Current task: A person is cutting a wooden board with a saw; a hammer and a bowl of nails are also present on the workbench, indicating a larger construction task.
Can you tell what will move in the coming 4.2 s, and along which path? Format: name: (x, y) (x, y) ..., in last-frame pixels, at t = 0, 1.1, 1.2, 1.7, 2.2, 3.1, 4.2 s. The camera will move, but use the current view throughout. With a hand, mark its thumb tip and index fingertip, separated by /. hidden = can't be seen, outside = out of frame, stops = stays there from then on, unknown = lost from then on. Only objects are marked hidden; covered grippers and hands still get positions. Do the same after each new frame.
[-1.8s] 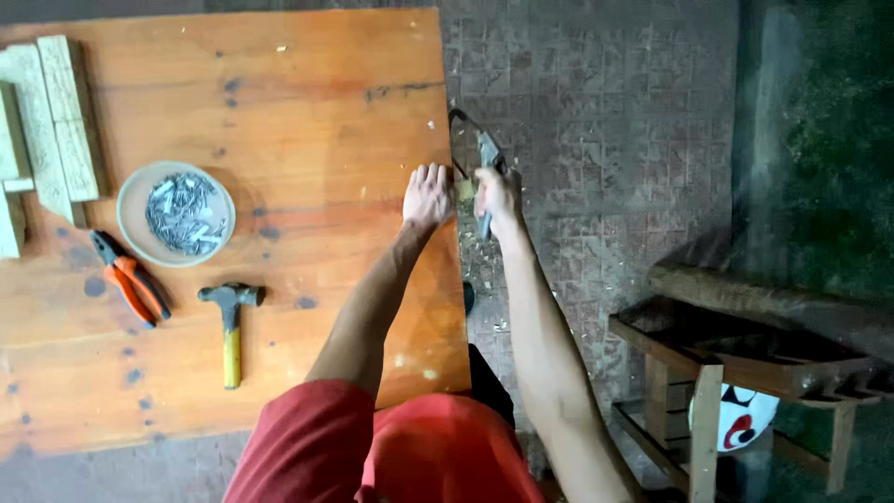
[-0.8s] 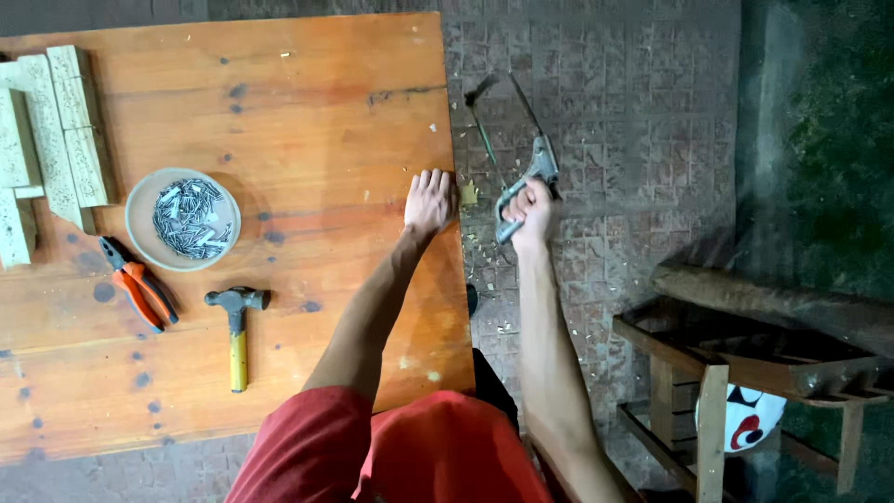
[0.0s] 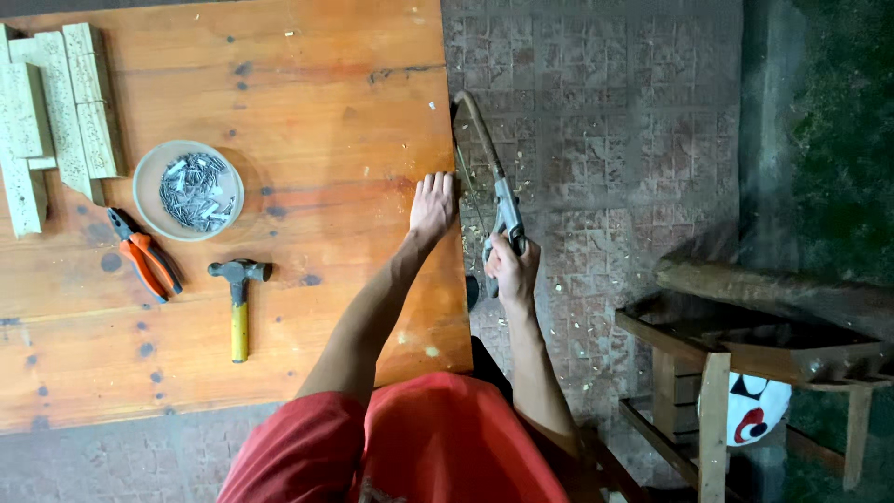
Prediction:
hacksaw with grey handle: (497, 176) (517, 185) (516, 184) (518, 188) (507, 177) (502, 154) (488, 126)
small wooden block: (455, 190) (459, 156) stops
left hand: (452, 199)/(450, 177) (449, 172)/(448, 153) stops
right hand: (492, 233)/(499, 258) (507, 252)/(510, 280) (505, 251)/(508, 280) (505, 246)/(507, 275) (496, 246)/(501, 274) (493, 197)/(504, 218) (477, 165)/(479, 185)

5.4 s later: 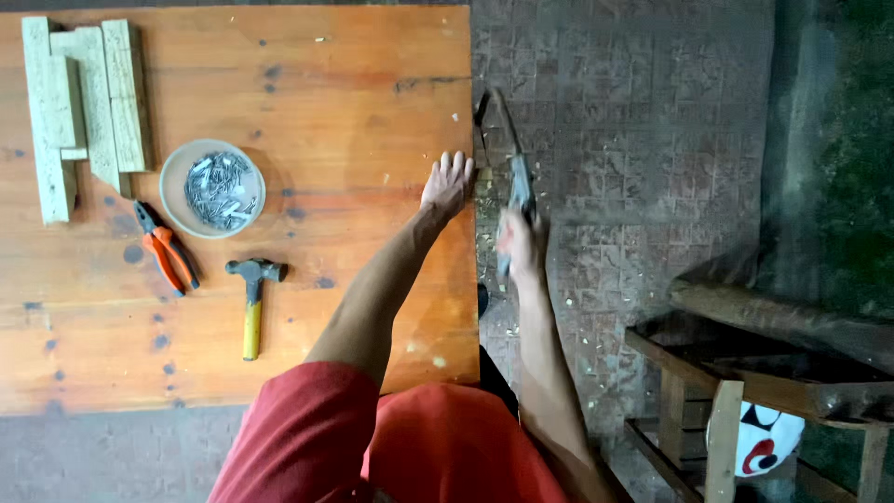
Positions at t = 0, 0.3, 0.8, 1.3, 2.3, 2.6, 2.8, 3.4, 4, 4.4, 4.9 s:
hacksaw with grey handle: (518, 162) (532, 174) (506, 135) (526, 181) (517, 169) (531, 174) (513, 147) (513, 164) (518, 146) (505, 132) (541, 166)
right hand: (504, 210)/(506, 228) (523, 219)/(540, 242) (492, 160)/(506, 176) (511, 232)/(525, 257) (504, 220)/(507, 235) (523, 221)/(530, 244) (502, 176)/(518, 193) (499, 217)/(505, 239) (507, 180)/(522, 200) (491, 165)/(505, 183) (532, 204)/(550, 228)

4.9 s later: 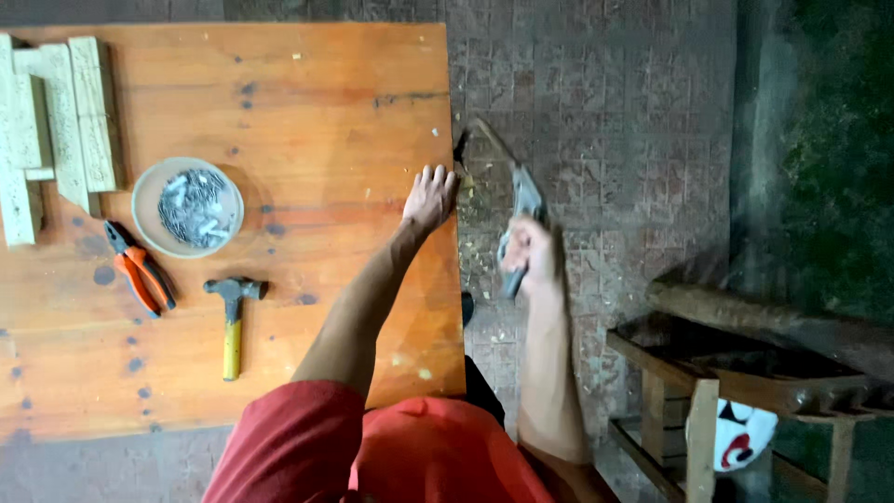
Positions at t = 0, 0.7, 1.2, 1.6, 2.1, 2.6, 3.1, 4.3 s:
hacksaw with grey handle: (521, 180) (494, 159) (491, 181) (522, 177) (531, 193) (505, 206) (498, 174) (503, 192)
right hand: (513, 217)/(531, 241) (482, 195)/(489, 213) (483, 230)/(487, 259) (520, 206)/(519, 233) (522, 230)/(520, 262) (498, 259)/(498, 287) (484, 206)/(486, 225) (491, 235)/(495, 258)

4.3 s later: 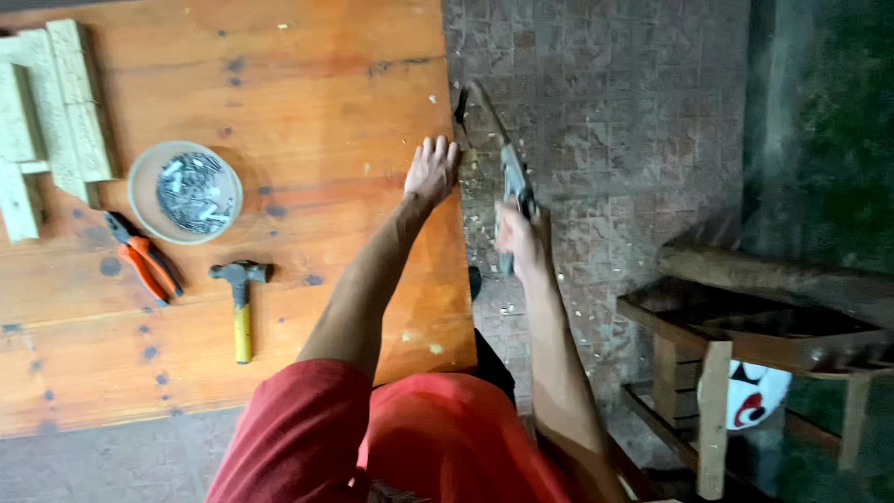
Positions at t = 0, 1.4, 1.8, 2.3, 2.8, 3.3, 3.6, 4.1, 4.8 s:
hacksaw with grey handle: (508, 156) (505, 143) (505, 138) (528, 164) (546, 149) (526, 178) (515, 184) stops
small wooden block: (462, 158) (466, 154) (465, 154) (475, 177) (459, 166) stops
left hand: (448, 170)/(451, 154) (455, 174)/(456, 153) (458, 165)/(458, 143) (474, 181)/(469, 170) (449, 179)/(450, 157) (451, 180)/(455, 160) (446, 178)/(455, 159) (443, 177)/(453, 156) (456, 179)/(451, 157)
right hand: (497, 203)/(502, 227) (493, 169)/(516, 189) (493, 171)/(504, 196) (517, 191)/(526, 215) (537, 189)/(545, 213) (510, 233)/(522, 256) (502, 243)/(511, 266) (504, 255)/(513, 278) (503, 253)/(512, 275)

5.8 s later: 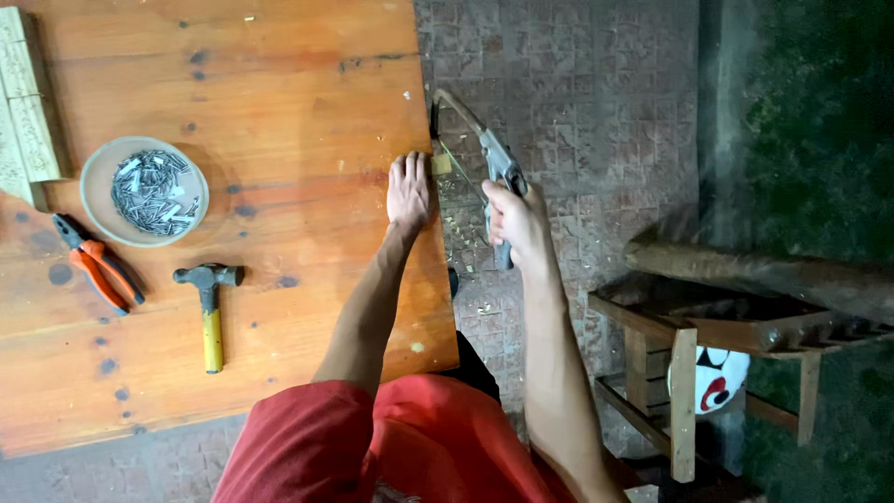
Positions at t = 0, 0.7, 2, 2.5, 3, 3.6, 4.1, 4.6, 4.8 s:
hacksaw with grey handle: (492, 151) (485, 146) (466, 125) (469, 153) (469, 124) (479, 171) (463, 118) (474, 157) (478, 141)
right hand: (484, 182)/(500, 212) (478, 177)/(484, 199) (458, 145)/(468, 165) (458, 207)/(463, 231) (458, 150)/(468, 169) (469, 235)/(477, 269) (454, 146)/(461, 168) (468, 219)/(476, 243) (472, 183)/(477, 205)

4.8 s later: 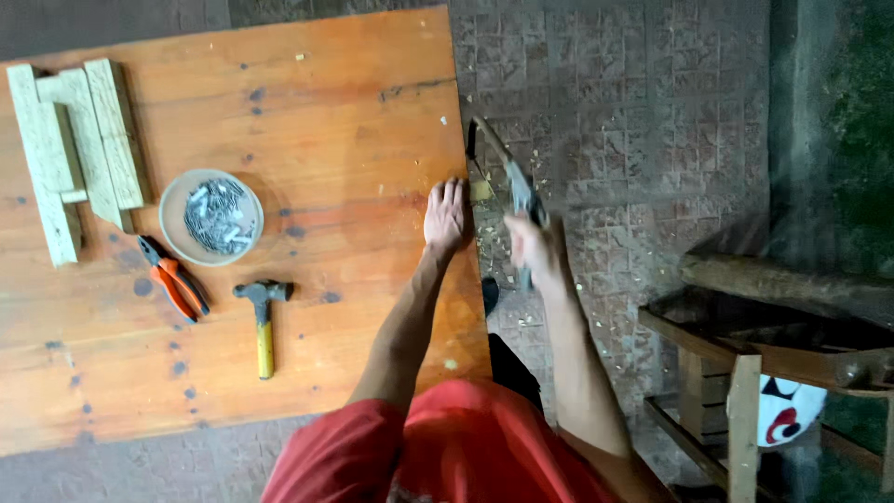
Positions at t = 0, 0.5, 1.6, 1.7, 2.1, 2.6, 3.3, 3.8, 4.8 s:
hacksaw with grey handle: (513, 173) (503, 151) (547, 190) (552, 194) (541, 201) (554, 207) (523, 221) (513, 199) (504, 151)
left hand: (462, 205)/(463, 180) (468, 208)/(463, 180) (471, 203)/(460, 178) (471, 203)/(460, 178) (470, 205)/(462, 179) (462, 182)/(459, 173) (467, 206)/(462, 181) stops
right hand: (507, 214)/(511, 237) (492, 200)/(497, 222) (575, 215)/(580, 236) (572, 220)/(578, 241) (532, 249)/(544, 279) (537, 274)/(544, 304) (514, 291)/(522, 321) (502, 256)/(510, 282) (494, 183)/(502, 203)

